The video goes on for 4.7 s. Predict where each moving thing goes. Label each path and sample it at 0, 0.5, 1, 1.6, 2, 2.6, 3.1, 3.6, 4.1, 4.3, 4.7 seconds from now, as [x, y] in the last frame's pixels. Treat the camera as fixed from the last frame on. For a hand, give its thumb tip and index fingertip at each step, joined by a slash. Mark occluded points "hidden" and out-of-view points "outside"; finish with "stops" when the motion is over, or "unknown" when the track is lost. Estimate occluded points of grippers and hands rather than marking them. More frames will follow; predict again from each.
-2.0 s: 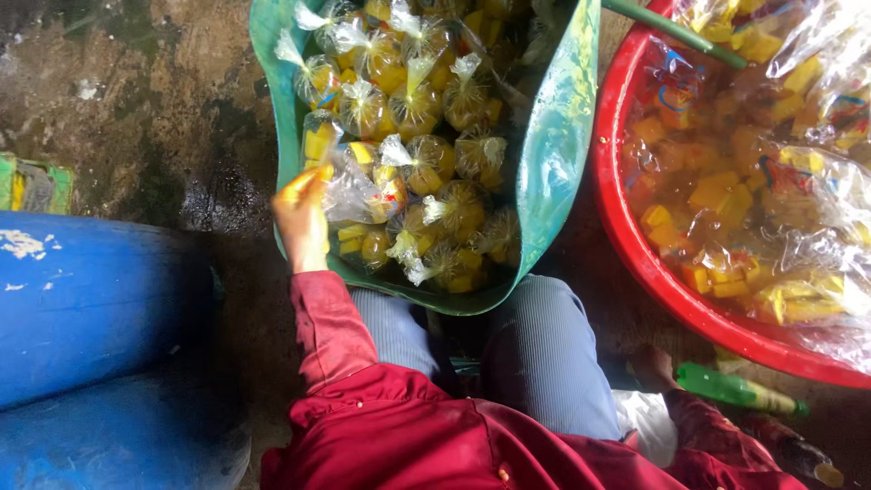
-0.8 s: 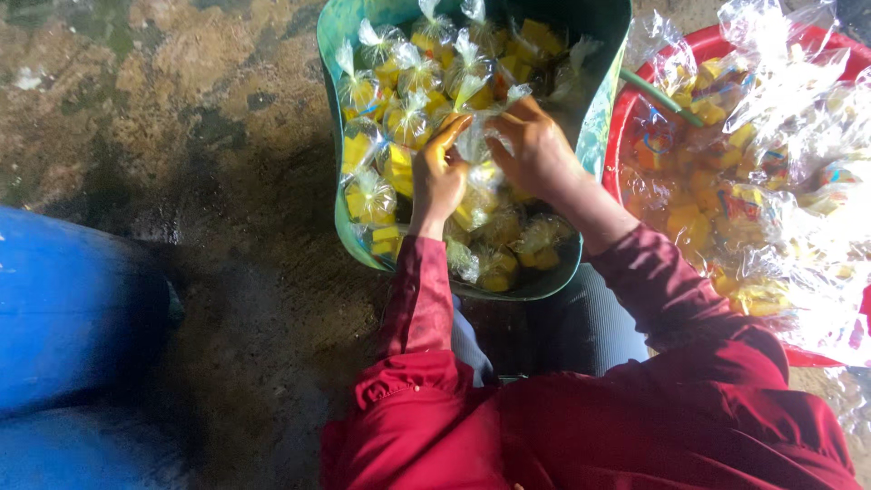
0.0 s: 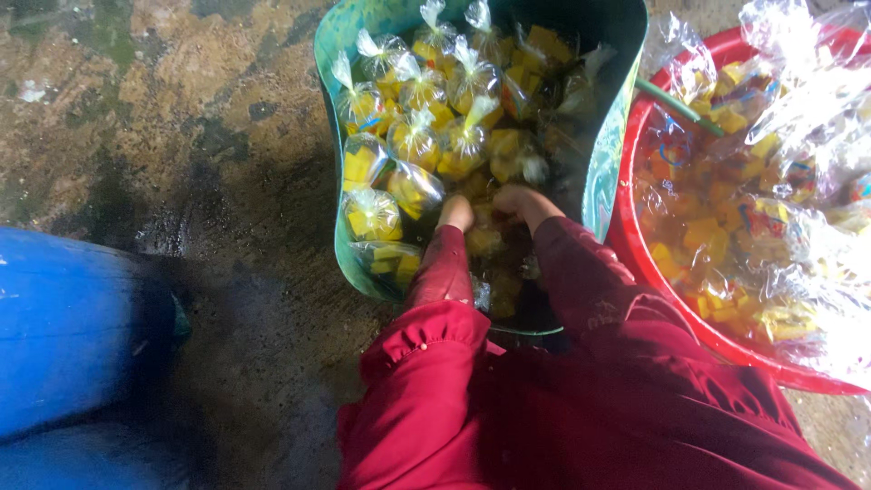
clear printed bag of yellow tofu: [482, 229] [479, 200] [463, 202] [479, 224] [488, 212] [557, 175] [555, 254] [484, 180] [471, 208] stops
left hand: [475, 201]/[475, 200] [457, 165]/[460, 134] [444, 148]/[445, 136] [497, 174]/[498, 141] [508, 173]/[503, 165] [595, 156]/[590, 145] [533, 142]/[547, 135] [474, 143]/[475, 150] [470, 169]/[463, 167] [467, 175]/[467, 170] [471, 168]/[472, 148]
right hand: [481, 224]/[472, 202] [473, 175]/[463, 148] [497, 163]/[481, 147] [438, 168]/[443, 155] [537, 165]/[537, 164] [610, 200]/[599, 208] [575, 165]/[561, 145] [487, 161]/[487, 155] [459, 176]/[459, 170] stops

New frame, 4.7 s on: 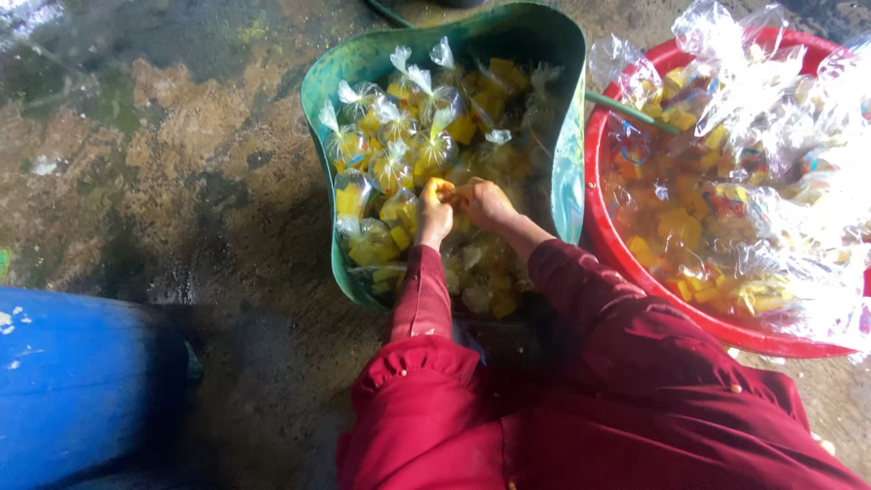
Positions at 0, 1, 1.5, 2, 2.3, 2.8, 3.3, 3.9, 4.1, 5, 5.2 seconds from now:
clear printed bag of yellow tofu: [460, 229] [452, 245] [455, 243] [460, 234] [454, 224] hidden hidden [460, 221] stops
clear printed bag of yellow tofu: hidden hidden hidden hidden hidden hidden hidden [713, 188] [727, 158] [614, 236] [605, 250]
left hand: [454, 192]/[452, 174] [434, 197]/[429, 186] [446, 200]/[455, 190] [453, 205]/[450, 203] [444, 196]/[448, 188] [468, 193]/[461, 183] [465, 202]/[459, 193] [559, 198]/[560, 199] [659, 210]/[676, 215] [560, 212]/[589, 200] [559, 225]/[582, 216]
right hand: [447, 199]/[438, 192] [433, 213]/[430, 205] [439, 204]/[440, 217] [446, 188]/[443, 202] [443, 194]/[440, 203] [676, 166]/[678, 159] [660, 216]/[663, 211] [755, 145]/[754, 145] [813, 104]/[808, 100] [757, 315]/[758, 309] [706, 329]/[711, 319]

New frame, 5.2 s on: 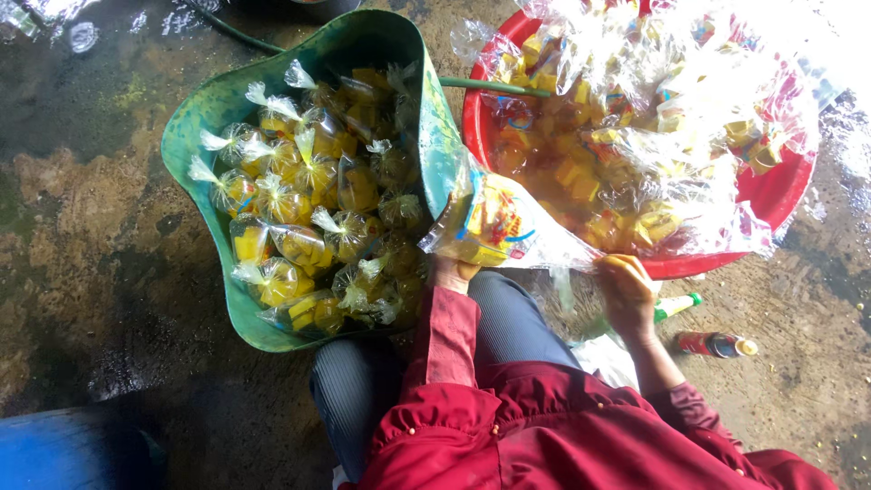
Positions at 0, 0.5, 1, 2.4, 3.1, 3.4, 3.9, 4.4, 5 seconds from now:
clear printed bag of yellow tofu: [495, 225] [548, 214] [597, 197] [357, 214] [346, 220] [328, 195] [329, 201] [364, 209] [375, 219]
left hand: [450, 212]/[469, 198] [517, 185]/[529, 173] [512, 176]/[508, 170] [361, 224]/[357, 227] [330, 217]/[335, 225] [292, 199]/[295, 196] [344, 195]/[292, 159] [358, 171]/[359, 162] [381, 188]/[375, 184]
right hand: [598, 272]/[599, 262] [590, 212]/[565, 194] [630, 192]/[613, 169] [355, 219]/[348, 214] [325, 199]/[317, 197] [322, 182]/[323, 170] [305, 181]/[303, 178] [368, 176]/[340, 174] [402, 150]/[418, 166]

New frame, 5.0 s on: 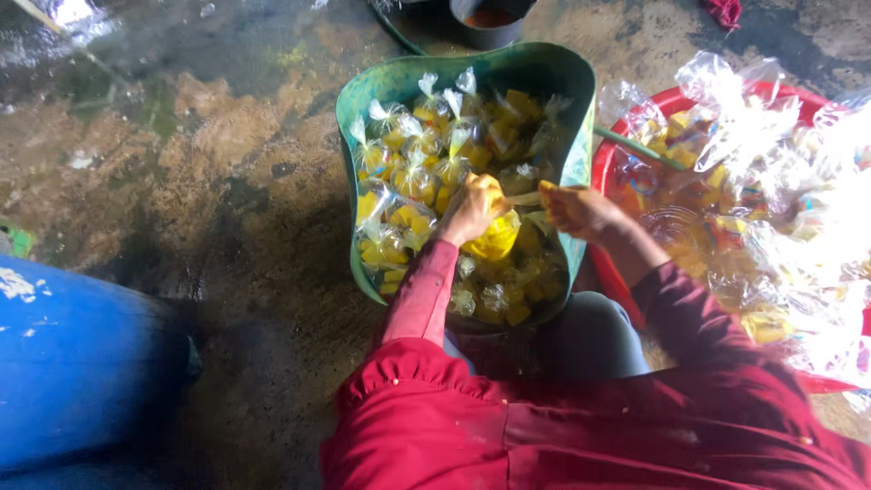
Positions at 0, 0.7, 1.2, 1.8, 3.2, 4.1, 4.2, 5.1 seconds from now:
clear printed bag of yellow tofu: [493, 233] [549, 248] [474, 214] [481, 242] [481, 258] [471, 256] [470, 253] [482, 246]
left hand: [508, 208]/[503, 202] [518, 153]/[527, 154] [467, 174]/[465, 174] [471, 189]/[470, 189] [471, 222]/[472, 207] [455, 206]/[454, 207] [457, 206]/[458, 204] [480, 209]/[482, 212]
right hand: [544, 181]/[554, 199] [557, 209]/[541, 197] [481, 185]/[479, 182] [475, 210]/[479, 207] [472, 230]/[474, 233] [456, 233]/[466, 227] [455, 232]/[472, 230] [468, 203]/[475, 210]

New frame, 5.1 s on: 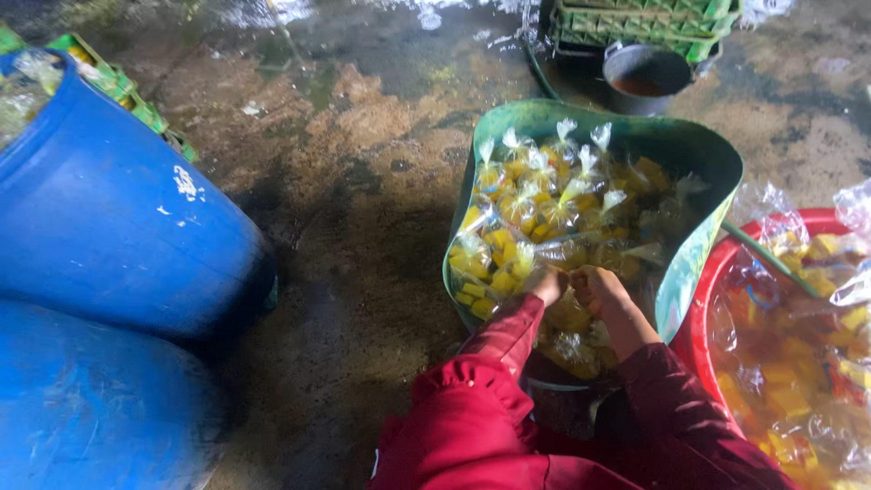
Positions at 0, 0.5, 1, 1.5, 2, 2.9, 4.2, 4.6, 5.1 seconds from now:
clear printed bag of yellow tofu: [568, 308] [569, 305] [553, 322] stops
clear printed bag of yellow tofu: hidden hidden hidden hidden [788, 413] [834, 420] [766, 432] [754, 432] [772, 452]
left hand: [576, 271]/[577, 275] [583, 269]/[593, 256] [546, 261]/[544, 249] [540, 267]/[540, 262] [573, 240]/[572, 242] [613, 247]/[616, 243] [806, 438]/[815, 437] [784, 431]/[788, 426] [799, 441]/[800, 434]
right hand: [568, 261]/[573, 271] [581, 261]/[573, 275] [851, 308]/[833, 302] [740, 409]/[753, 411] [757, 427]/[778, 429] outside outside outside outside/[823, 472]

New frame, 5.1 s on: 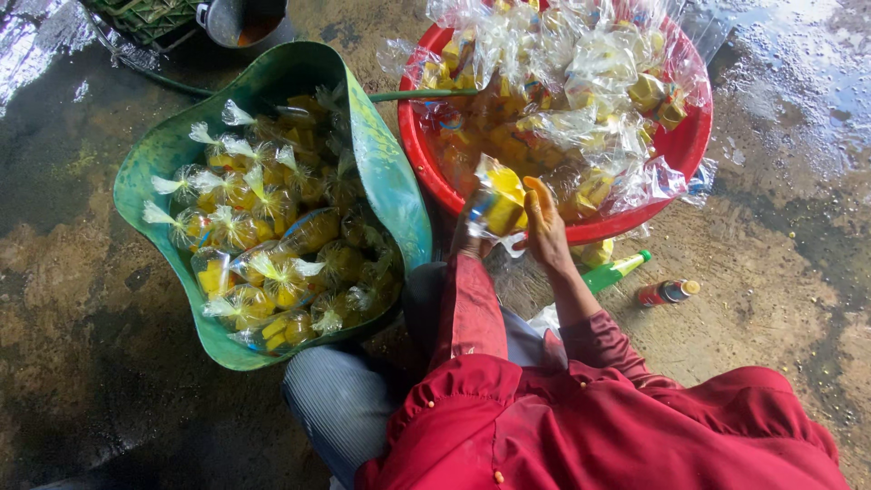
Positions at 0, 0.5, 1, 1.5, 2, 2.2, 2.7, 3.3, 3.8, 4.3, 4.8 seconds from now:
clear printed bag of yellow tofu: [499, 204] [549, 199] [580, 199] [510, 110] [276, 170] [271, 199] [292, 240] [297, 236] [240, 206] [276, 230] [281, 235]
left hand: [500, 185]/[500, 179] [489, 190]/[486, 188] [465, 191]/[463, 182] [403, 138]/[414, 134] [287, 151]/[291, 151] [266, 214]/[272, 212] [287, 246]/[291, 242] [273, 249]/[279, 244] [187, 167]/[168, 143] [246, 179]/[228, 159] [281, 198]/[274, 190]
right hand: [532, 200]/[527, 187] [574, 187]/[554, 173] [621, 182]/[595, 161] [542, 95]/[515, 72] [268, 123]/[271, 122] [274, 181]/[253, 176] [298, 243]/[261, 234] [313, 230]/[297, 227] [222, 196]/[201, 162] [168, 220]/[168, 198] [286, 191]/[291, 185]

